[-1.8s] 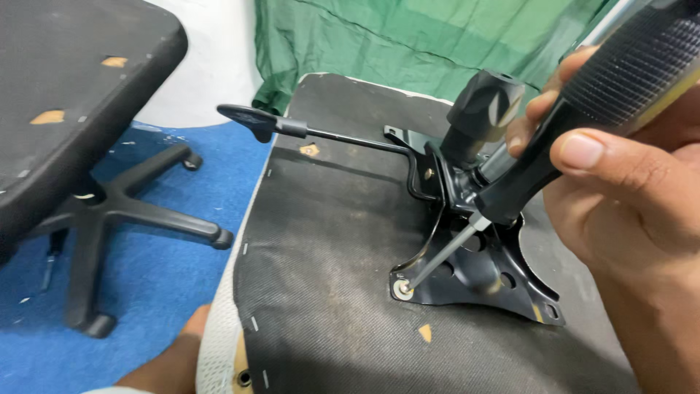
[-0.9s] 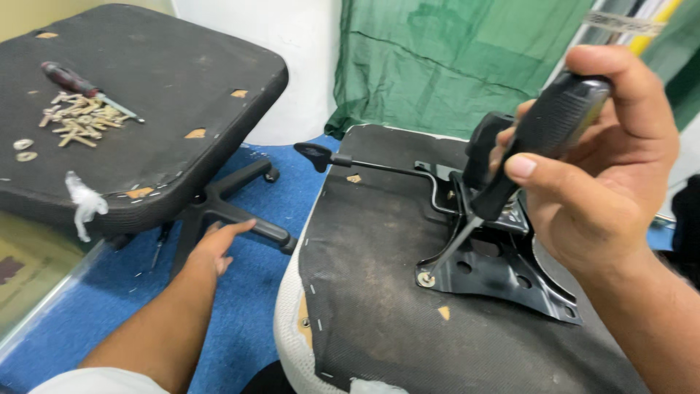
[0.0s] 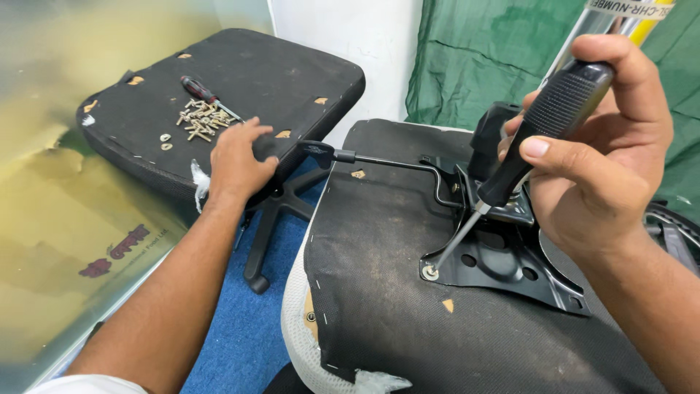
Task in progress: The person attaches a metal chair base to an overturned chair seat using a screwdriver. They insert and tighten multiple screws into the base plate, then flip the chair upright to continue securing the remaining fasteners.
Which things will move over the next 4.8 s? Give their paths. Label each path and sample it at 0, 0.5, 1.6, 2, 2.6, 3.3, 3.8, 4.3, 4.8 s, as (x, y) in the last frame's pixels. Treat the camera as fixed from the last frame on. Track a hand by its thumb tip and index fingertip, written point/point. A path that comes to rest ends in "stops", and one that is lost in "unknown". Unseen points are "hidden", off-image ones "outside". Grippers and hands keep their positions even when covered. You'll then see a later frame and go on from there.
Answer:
black-handled screwdriver: (516, 166) (521, 166) (538, 170) (534, 172) (540, 168) (492, 158) (508, 157) (521, 162) (522, 159)
screw with washer: (430, 273) (430, 273) (430, 273) (430, 273) (430, 273) (430, 273) (453, 273) stops
left hand: (275, 159)/(267, 128) (221, 146)/(205, 130) (227, 121)/(217, 114) (444, 207)/(437, 205) (444, 246)/(460, 232) (440, 240)/(452, 233) (440, 229)/(451, 224) (444, 233)/(448, 240) (452, 263)/(465, 258)
right hand: (533, 152)/(578, 72) (533, 150)/(581, 58) (548, 151)/(600, 61) (564, 155)/(595, 47) (543, 141)/(584, 56) (504, 130)/(478, 53) (521, 116)/(495, 30) (533, 131)/(523, 60) (540, 135)/(527, 65)

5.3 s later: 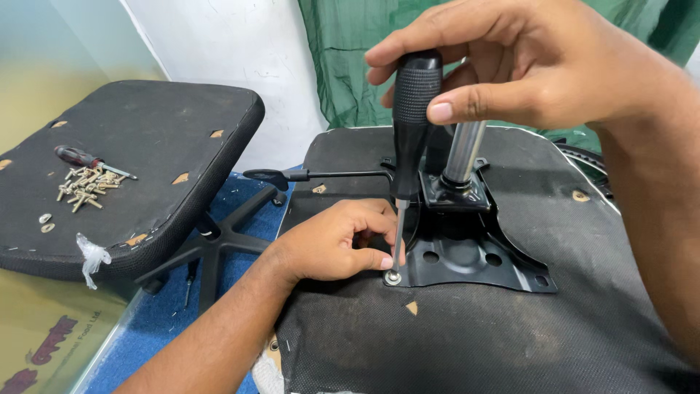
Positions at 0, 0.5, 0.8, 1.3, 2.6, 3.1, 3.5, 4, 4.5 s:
black-handled screwdriver: (408, 162) (404, 162) (399, 169) (392, 168) stops
left hand: (389, 269)/(400, 259) (390, 280)/(401, 265) (390, 283)/(400, 267) (390, 278)/(400, 266) (390, 289)/(398, 269) (391, 288)/(397, 270) (391, 286)/(397, 270) (391, 284)/(397, 269) (389, 276)/(394, 268)
right hand: (427, 121)/(381, 63) (409, 126)/(371, 57) (400, 154)/(352, 69) (382, 138)/(346, 64) (391, 144)/(345, 72) (369, 159)/(338, 90) (369, 157)/(333, 75) (374, 153)/(340, 63) (378, 158)/(340, 70)

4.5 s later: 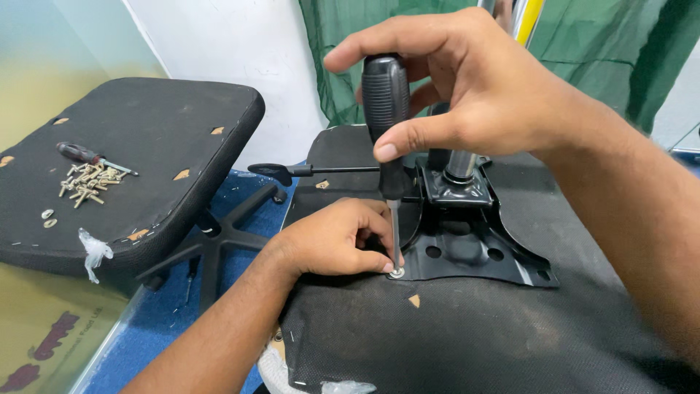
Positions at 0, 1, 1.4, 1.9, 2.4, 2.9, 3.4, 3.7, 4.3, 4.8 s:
right hand: (378, 152)/(340, 65) (385, 103)/(334, 38) (387, 106)/(356, 60) (374, 128)/(348, 81) (385, 137)/(356, 74) (398, 128)/(353, 67) (392, 132)/(340, 56) (370, 132)/(349, 70) (383, 138)/(355, 66) (402, 130)/(353, 58)

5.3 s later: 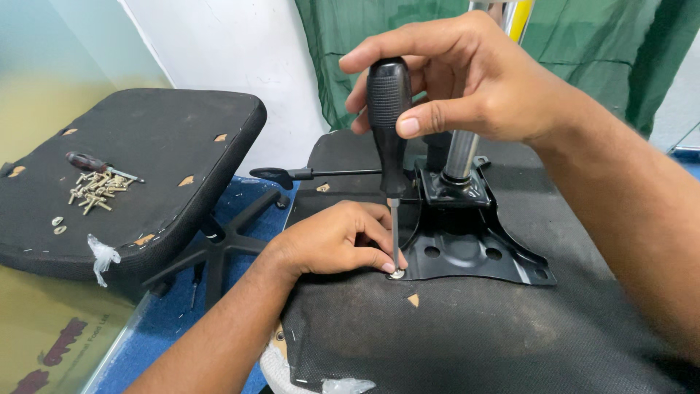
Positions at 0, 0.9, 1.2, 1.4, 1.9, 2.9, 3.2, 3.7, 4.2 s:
black-handled screwdriver: (393, 162) (399, 168) (397, 171) (394, 174) (398, 168) (398, 167) (397, 172) (395, 172) (384, 179)
right hand: (397, 135)/(351, 71) (416, 150)/(371, 105) (403, 156)/(361, 106) (395, 161)/(355, 109) (379, 149)/(370, 107) (401, 141)/(369, 93) (395, 155)/(362, 100) (408, 152)/(352, 96) (371, 161)/(340, 106)

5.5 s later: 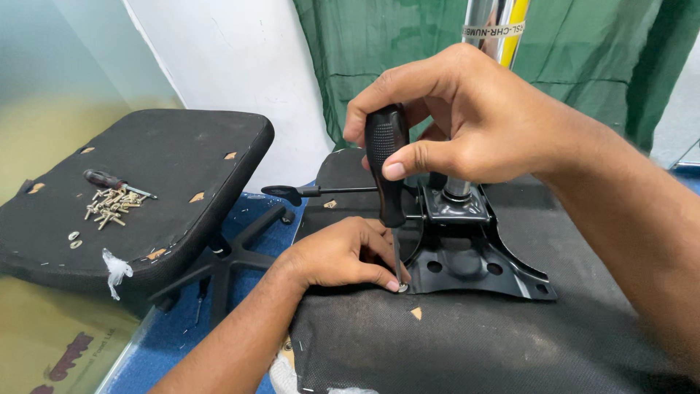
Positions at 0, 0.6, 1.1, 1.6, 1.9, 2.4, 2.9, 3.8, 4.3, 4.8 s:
black-handled screwdriver: (392, 195) (389, 200) (390, 165) (150, 182) (90, 193) (91, 199) (129, 151) (551, 220) (575, 302) (551, 282)
metal washer: (73, 235) (73, 235) (73, 235) (73, 235) (73, 235) (66, 237) (77, 195) (388, 234) (407, 289) (394, 262)
left hand: (397, 292)/(405, 278) (400, 293)/(405, 282) (396, 299)/(403, 277) (415, 291)/(402, 279) (419, 294)/(407, 284) (410, 295)/(399, 286) (403, 293)/(394, 279) (405, 295)/(386, 279) (397, 295)/(400, 278) (399, 278)/(396, 273)
right hand: (389, 173)/(352, 137) (367, 181)/(344, 139) (391, 152)/(368, 90) (177, 168)/(166, 144) (106, 183)/(90, 169) (108, 195)/(91, 180) (153, 143)/(135, 122) (616, 233)/(599, 188) (657, 327)/(630, 277) (641, 314)/(618, 268)

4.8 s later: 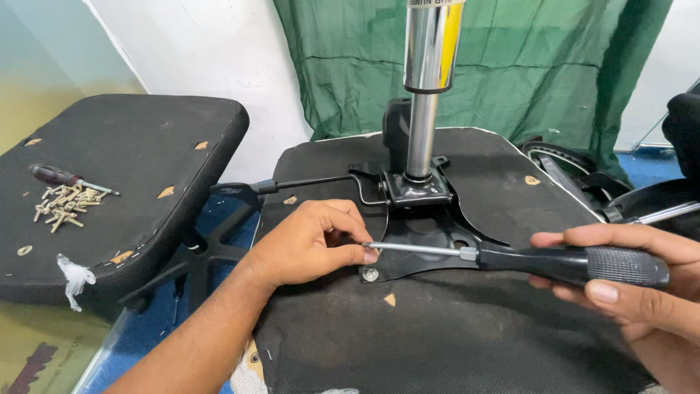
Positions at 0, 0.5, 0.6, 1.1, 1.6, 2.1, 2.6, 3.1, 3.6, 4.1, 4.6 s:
black-handled screwdriver: (520, 259) (507, 211) (457, 216) (431, 209) (433, 207) (432, 211) (434, 216) (430, 214) (429, 218) (430, 219) (437, 219)
metal washer: (367, 246) (352, 204) (353, 197) (363, 193) (366, 190) (371, 194) (366, 203) (364, 202) (365, 206) (366, 204) (367, 199)
metal screw: hidden hidden hidden hidden (347, 189) (357, 192) hidden hidden hidden (363, 197) (358, 200)
left hand: (372, 262)/(370, 257) (360, 212)/(350, 212) (362, 205)/(354, 203) (353, 200)/(360, 189) (353, 193)/(361, 171) (365, 198)/(366, 179) (362, 192)/(365, 174) (363, 198)/(365, 181) (361, 201)/(364, 184) (360, 203)/(363, 186) (362, 206)/(354, 189)
right hand: (600, 285)/(580, 243) (501, 139)/(476, 138) (402, 166)/(400, 163) (369, 196)/(374, 185) (373, 198)/(377, 184) (365, 203)/(372, 191) (370, 202)/(370, 192) (367, 204)/(370, 194) (365, 206)/(373, 197) (369, 202)/(370, 193) (376, 205)/(373, 182)

